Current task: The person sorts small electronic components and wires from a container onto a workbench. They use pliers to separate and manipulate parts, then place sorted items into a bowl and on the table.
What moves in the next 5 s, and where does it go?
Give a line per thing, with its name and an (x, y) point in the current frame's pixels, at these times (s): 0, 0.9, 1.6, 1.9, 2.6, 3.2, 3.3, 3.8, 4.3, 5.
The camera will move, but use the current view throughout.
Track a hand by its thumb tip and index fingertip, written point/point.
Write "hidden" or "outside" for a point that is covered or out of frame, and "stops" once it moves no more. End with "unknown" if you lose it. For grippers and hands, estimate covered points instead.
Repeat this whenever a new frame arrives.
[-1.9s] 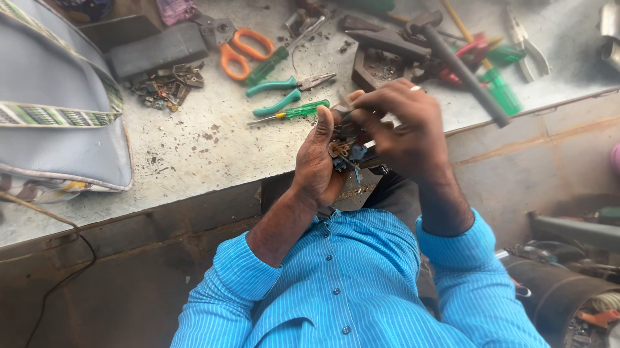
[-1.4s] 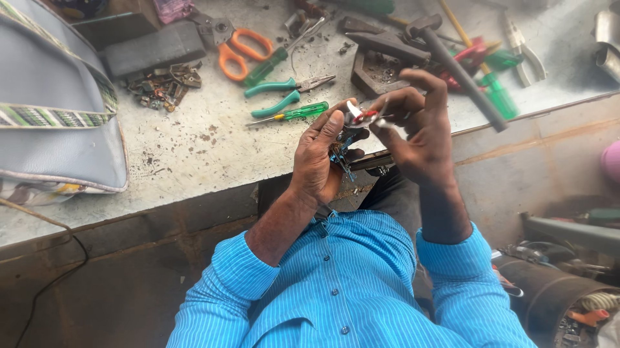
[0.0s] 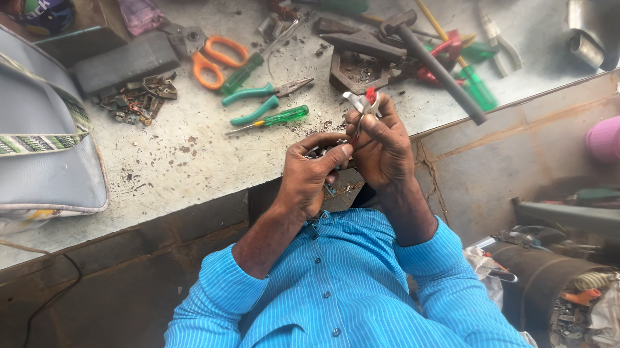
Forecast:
bunch of small scrap parts with red wire: (325, 157) (318, 146) (294, 143) (314, 160) (329, 167) (371, 190) (370, 191) (356, 163) (389, 145) (508, 169)
silver metal blade piece: (362, 104) (343, 147) (346, 149) (362, 130) (403, 130) (385, 145) (385, 146) (462, 124) (430, 168) (531, 181)
left hand: (349, 151)/(348, 140) (314, 124)/(316, 112) (284, 115)/(282, 107) (310, 153)/(311, 143) (319, 149)/(333, 130) (379, 163)/(388, 169) (377, 162)/(384, 167) (332, 133)/(352, 137) (369, 121)/(389, 119) (500, 143)/(528, 147)
right hand: (371, 119)/(374, 105) (362, 168)/(343, 135) (364, 144)/(346, 131) (375, 130)/(363, 119) (414, 134)/(406, 119) (396, 152)/(394, 143) (395, 150)/(394, 141) (488, 112)/(469, 99) (406, 180)/(418, 157) (536, 175)/(520, 166)

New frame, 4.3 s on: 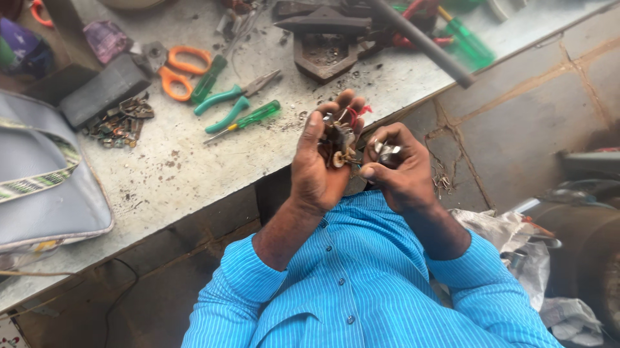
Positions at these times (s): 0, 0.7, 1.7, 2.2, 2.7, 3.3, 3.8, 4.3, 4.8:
bunch of small scrap parts with red wire: (339, 137) (473, 141) outside outside outside outside hidden hidden hidden
silver metal blade piece: (387, 153) (506, 147) outside outside outside outside (585, 338) (579, 330) (535, 296)
small metal ring: hidden hidden hidden hidden hidden hidden hidden (520, 218) (448, 201)
left hand: (314, 116)/(334, 111) (454, 117)/(483, 117) outside outside outside outside outside (522, 220)/(521, 210) (447, 205)/(449, 191)
right hand: (363, 169)/(374, 143) (511, 140)/(494, 133) outside outside outside outside (595, 342)/(596, 338) (595, 339)/(592, 330) (568, 264)/(565, 260)

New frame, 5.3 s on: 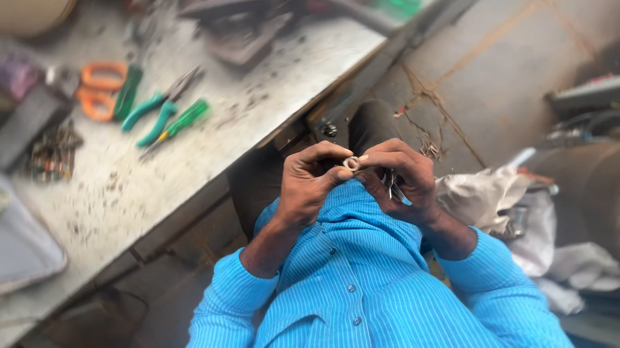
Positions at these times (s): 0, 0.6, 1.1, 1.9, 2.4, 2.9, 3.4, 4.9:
silver metal blade piece: (395, 186) (376, 175) (385, 164) (398, 138) (391, 145) (390, 146) (370, 167) (371, 162)
small metal ring: (352, 163) (330, 168) (304, 161) hidden hidden hidden (319, 168) (327, 168)
left hand: (348, 171)/(350, 156) (320, 174)/(329, 172) (292, 164)/(299, 164) (180, 149)/(170, 138) (263, 142)/(259, 138) (260, 132)/(252, 130) (316, 174)/(316, 161) (321, 176)/(323, 165)
right hand: (358, 172)/(364, 158) (345, 169)/(337, 172) (359, 153)/(352, 152) (379, 121)/(372, 120) (369, 131)/(364, 131) (368, 130)/(363, 130) (336, 174)/(331, 161) (337, 163)/(333, 167)

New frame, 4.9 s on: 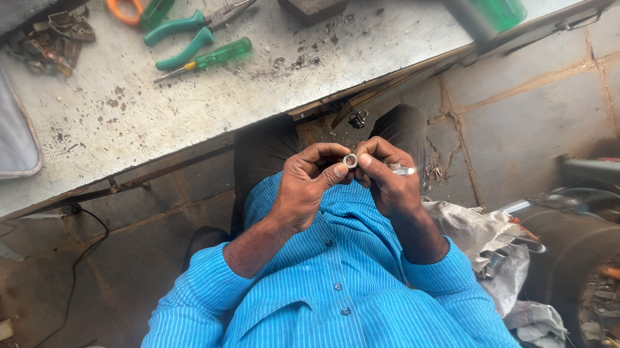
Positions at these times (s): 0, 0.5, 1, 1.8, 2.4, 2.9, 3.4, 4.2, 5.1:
silver metal blade piece: (401, 170) (365, 174) (342, 178) (354, 179) (280, 162) (275, 157) (410, 121) outside hidden
right hand: (364, 159)/(356, 162) (331, 169)/(328, 165) (316, 185)/(315, 175) (322, 182)/(324, 176) (294, 177)/(293, 150) (288, 181)/(286, 140) (408, 142)/(423, 115) outside (565, 7)/outside

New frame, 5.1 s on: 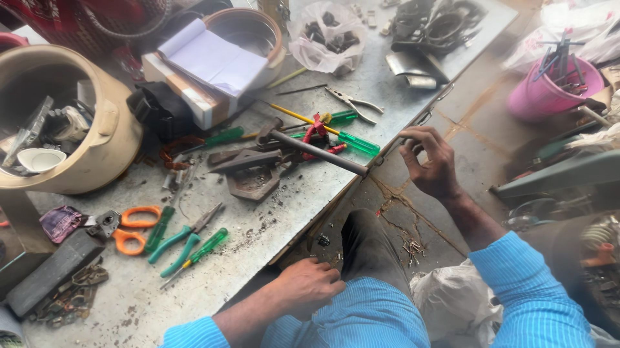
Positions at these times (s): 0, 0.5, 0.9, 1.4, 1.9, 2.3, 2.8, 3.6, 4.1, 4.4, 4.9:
orange-rimmed steel-lined bowl: (244, 46) (244, 46) (244, 46) (244, 46) (230, 42) (239, 36) (259, 35) (360, 226) (367, 271) (367, 273) (358, 260)
white paper notepad: (213, 58) (213, 58) (213, 58) (213, 58) (213, 58) (193, 72) (206, 75) (258, 110) hidden hidden hidden
translucent plastic bag of parts: (327, 39) (311, 43) (294, 47) (265, 53) (221, 33) (221, 33) (221, 33) hidden hidden hidden hidden
small ribbed component with red stripe: hidden hidden hidden hidden hidden hidden hidden (399, 250) (399, 250) (384, 260) (360, 277)
left hand: (324, 302)/(331, 288) (318, 295)/(322, 281) (321, 295)/(327, 279) (320, 301)/(325, 282) (319, 304)/(322, 282) (314, 303)/(318, 281) (313, 303)/(317, 280) (312, 300)/(329, 253) (339, 315)/(344, 298) (339, 321)/(335, 304) (336, 307)/(326, 289)

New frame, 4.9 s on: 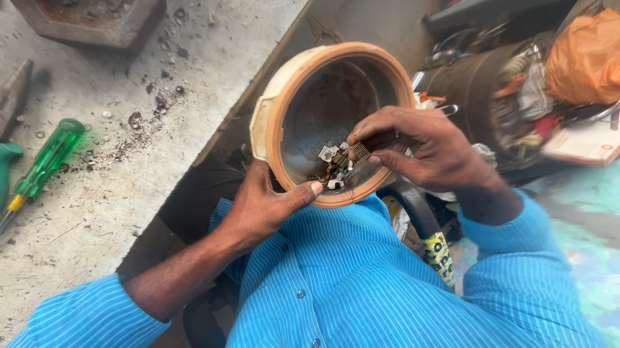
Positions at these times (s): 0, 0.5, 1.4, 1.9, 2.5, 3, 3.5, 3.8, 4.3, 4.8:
orange-rimmed steel-lined bowl: (339, 125) (336, 125) (338, 130) (302, 194) (220, 275) (203, 262) stops
small ribbed component with red stripe: (358, 152) (359, 139) (358, 146) (321, 189) hidden hidden hidden hidden hidden hidden
left hand: (316, 188)/(289, 163) (317, 186)/(292, 156) (316, 182)/(295, 154) (275, 236)/(278, 221) (223, 330)/(205, 295) (211, 321)/(197, 289) (211, 327)/(196, 289) (207, 333)/(194, 290) (205, 333)/(189, 291) (202, 334)/(184, 291)
right hand: (370, 161)/(357, 137) (375, 143)/(352, 123) (371, 155)/(359, 133) (328, 194)/(318, 186) (205, 140)/(207, 127) (209, 129)/(210, 128) (207, 115)/(213, 118) (209, 112)/(215, 113) (212, 107)/(216, 105) (215, 106)/(217, 101)

